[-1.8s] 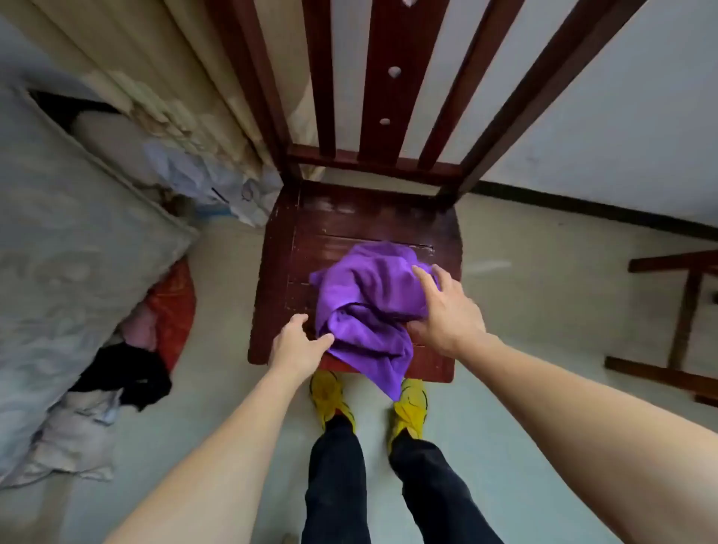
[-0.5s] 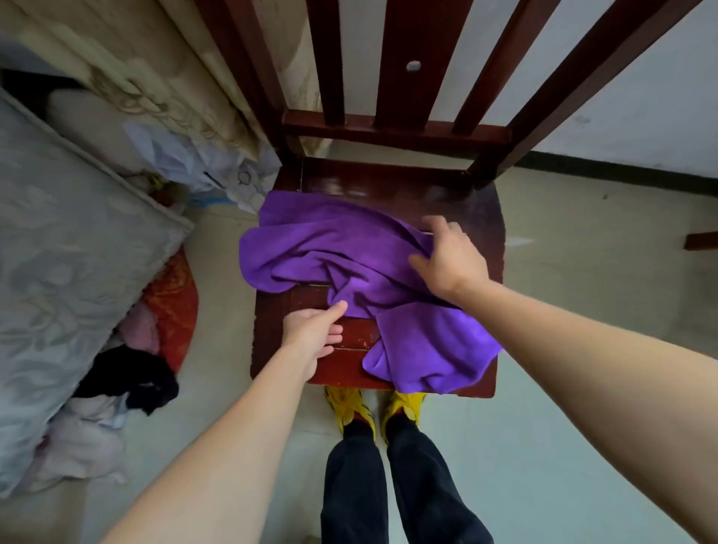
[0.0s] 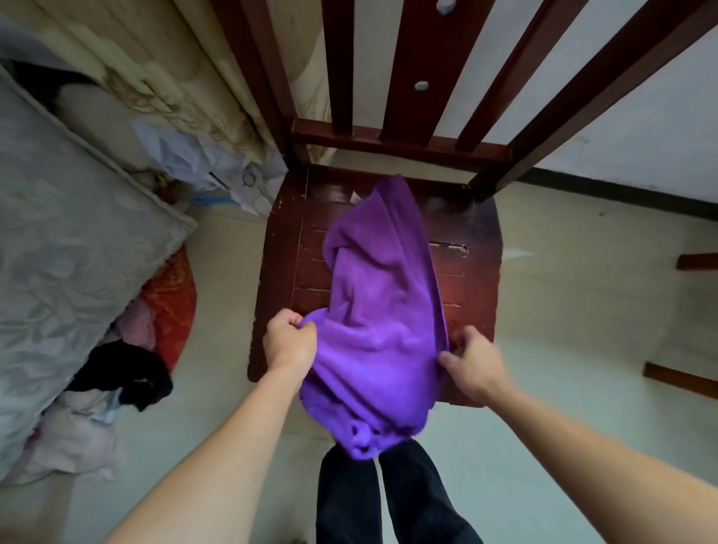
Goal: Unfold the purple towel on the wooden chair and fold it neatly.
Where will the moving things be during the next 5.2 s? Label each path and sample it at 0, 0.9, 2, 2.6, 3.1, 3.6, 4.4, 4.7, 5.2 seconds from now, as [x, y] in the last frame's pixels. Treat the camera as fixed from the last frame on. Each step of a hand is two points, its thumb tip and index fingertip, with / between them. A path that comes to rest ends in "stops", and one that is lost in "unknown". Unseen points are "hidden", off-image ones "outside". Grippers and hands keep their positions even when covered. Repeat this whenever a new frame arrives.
purple towel: [376, 325] [392, 298] [375, 281] [378, 282] [384, 281] [378, 288] [377, 287] [377, 285] [376, 315]
left hand: [307, 327]/[307, 330] [327, 234]/[316, 224] [290, 241]/[287, 253] [355, 229]/[335, 180] [300, 323]/[291, 331] [300, 311]/[290, 290] [263, 398]/[257, 387] [288, 384]/[279, 372] [297, 388]/[293, 396]
right hand: [441, 354]/[451, 345] [515, 224]/[516, 222] [473, 240]/[481, 240] [439, 233]/[458, 198] [451, 331]/[465, 337] [475, 323]/[483, 294] [447, 420]/[447, 431] [421, 400]/[422, 401] [455, 370]/[449, 384]

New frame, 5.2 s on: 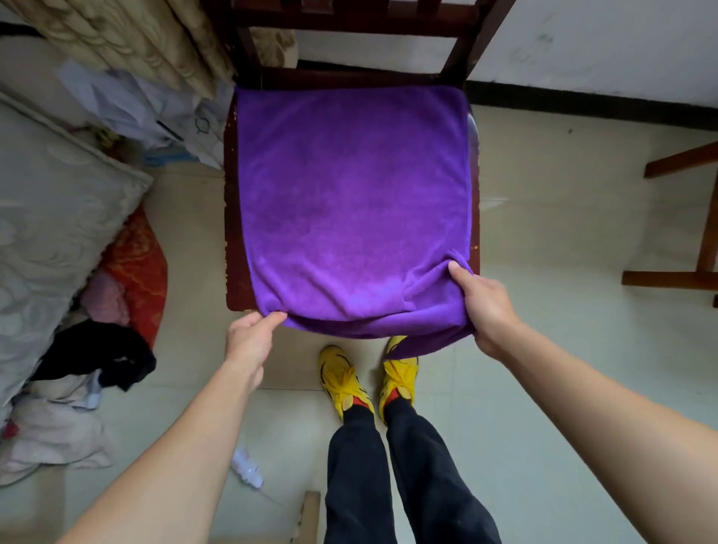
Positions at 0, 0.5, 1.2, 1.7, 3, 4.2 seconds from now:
purple towel: [357, 219] [358, 200] [356, 205] [358, 233] [389, 444] [394, 292]
left hand: [284, 312]/[280, 319] [244, 198]/[245, 204] [284, 318]/[264, 312] [306, 312]/[299, 314] outside [72, 394]/[103, 383]
right hand: [446, 262]/[440, 277] [469, 208]/[464, 220] [403, 328]/[412, 328] [456, 355]/[452, 364] [600, 539]/outside [647, 365]/[607, 353]

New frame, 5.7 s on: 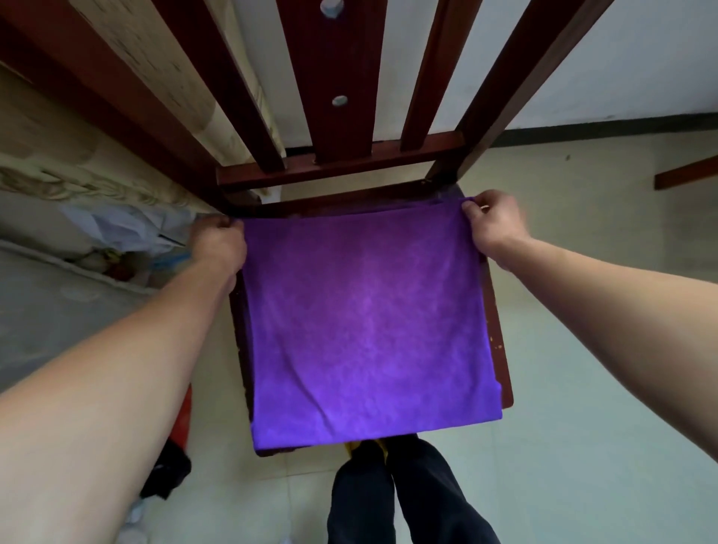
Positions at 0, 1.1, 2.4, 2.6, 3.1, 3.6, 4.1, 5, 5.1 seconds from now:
purple towel: [368, 325] [367, 313] [381, 327] [382, 330] [377, 332] [376, 335] [373, 321] [366, 299] [368, 296]
left hand: [239, 220]/[246, 228] [306, 275]/[287, 239] [301, 425]/[282, 404] [291, 412]/[277, 431] [274, 449]/[273, 453] [329, 414]/[316, 382] [323, 328]/[299, 292] [336, 405]/[331, 402] [344, 444]/[332, 442]
right hand: [464, 199]/[464, 208] [399, 238]/[412, 197] [509, 386]/[514, 396] [512, 377]/[515, 392] [516, 381]/[519, 369] [428, 405]/[420, 369] [413, 305]/[415, 267] [445, 388]/[452, 382] [458, 424]/[467, 413]

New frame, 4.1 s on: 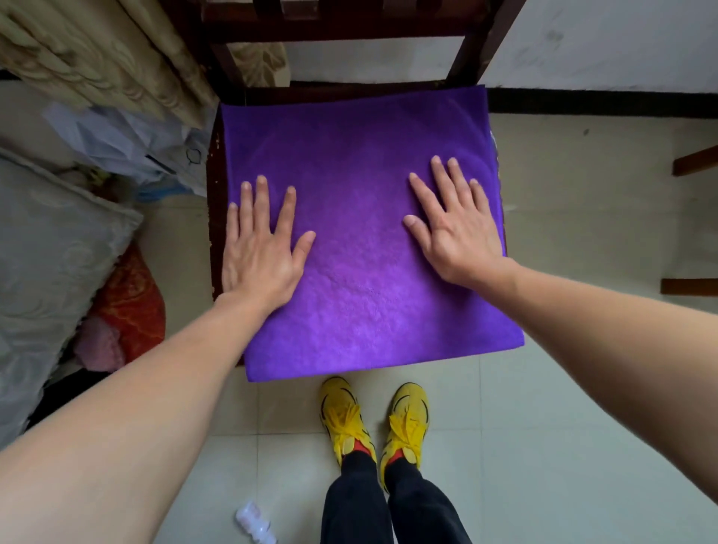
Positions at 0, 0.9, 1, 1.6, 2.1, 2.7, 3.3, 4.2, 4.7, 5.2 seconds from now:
purple towel: [365, 233] [359, 198] [363, 201] [367, 225] [368, 286] [365, 257] [361, 245] stops
left hand: [307, 232]/[285, 190] [313, 311]/[307, 309] [317, 362]/[303, 356] [259, 387]/[271, 377] [255, 445]/[259, 440] [190, 229]/[200, 213] [233, 198]/[232, 173] [325, 297]/[320, 249] [321, 301]/[312, 260] [320, 306]/[313, 259]
right hand: [411, 218]/[418, 178] [438, 307]/[447, 304] [448, 355]/[460, 343] [496, 346]/[492, 342] [525, 393]/[522, 387] [512, 190]/[513, 189] [465, 164]/[471, 138] [406, 261]/[412, 213] [468, 225]/[509, 215] [450, 238]/[463, 236]

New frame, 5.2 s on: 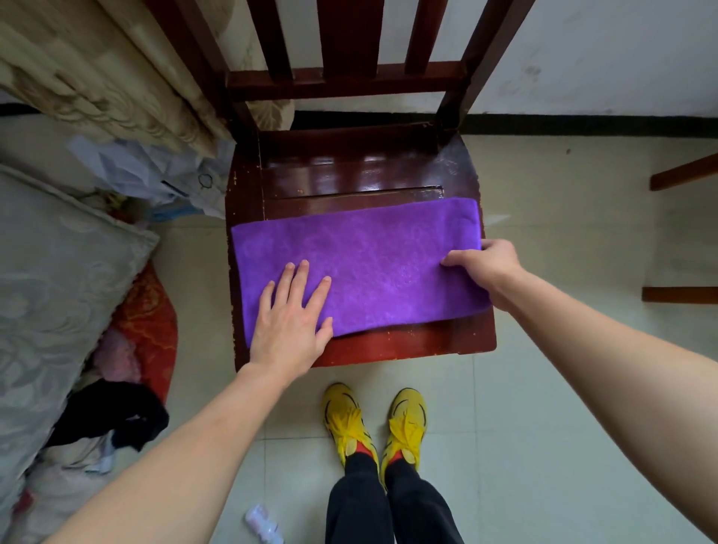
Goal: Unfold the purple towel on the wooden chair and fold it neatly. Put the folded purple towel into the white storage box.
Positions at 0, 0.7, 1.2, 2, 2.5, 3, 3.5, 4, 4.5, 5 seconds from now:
purple towel: [361, 269] [300, 271] [283, 282] [301, 274] [371, 261] [335, 273] [349, 306] [375, 336] outside hidden
left hand: [325, 321]/[319, 279] [230, 333]/[238, 320] [207, 334]/[210, 322] [248, 279]/[241, 250] [298, 293]/[295, 278] [248, 254]/[251, 250] [306, 298]/[327, 242] [308, 364]/[326, 323] outside/[677, 511] unknown
right hand: [438, 261]/[450, 258] [273, 269]/[289, 251] [267, 256]/[267, 253] [351, 232]/[374, 214] [397, 236]/[410, 228] [346, 321]/[348, 289] [364, 338]/[393, 299] [429, 363]/[414, 314] outside unknown

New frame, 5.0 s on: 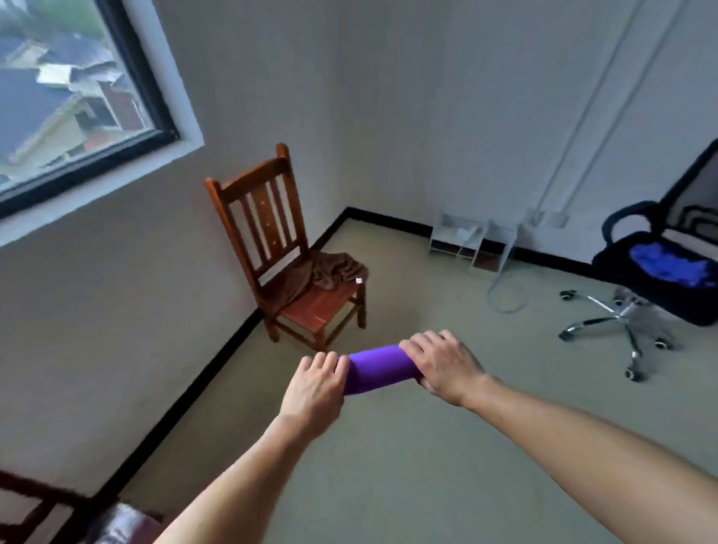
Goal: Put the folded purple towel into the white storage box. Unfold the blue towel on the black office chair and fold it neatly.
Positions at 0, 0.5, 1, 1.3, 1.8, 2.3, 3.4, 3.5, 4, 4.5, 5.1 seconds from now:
purple towel: [379, 368] outside outside outside outside hidden outside outside outside outside outside
left hand: [326, 407]/[335, 380] [620, 345]/[652, 325] outside outside outside outside outside outside outside outside outside
right hand: [429, 388]/[417, 359] outside outside outside outside unknown

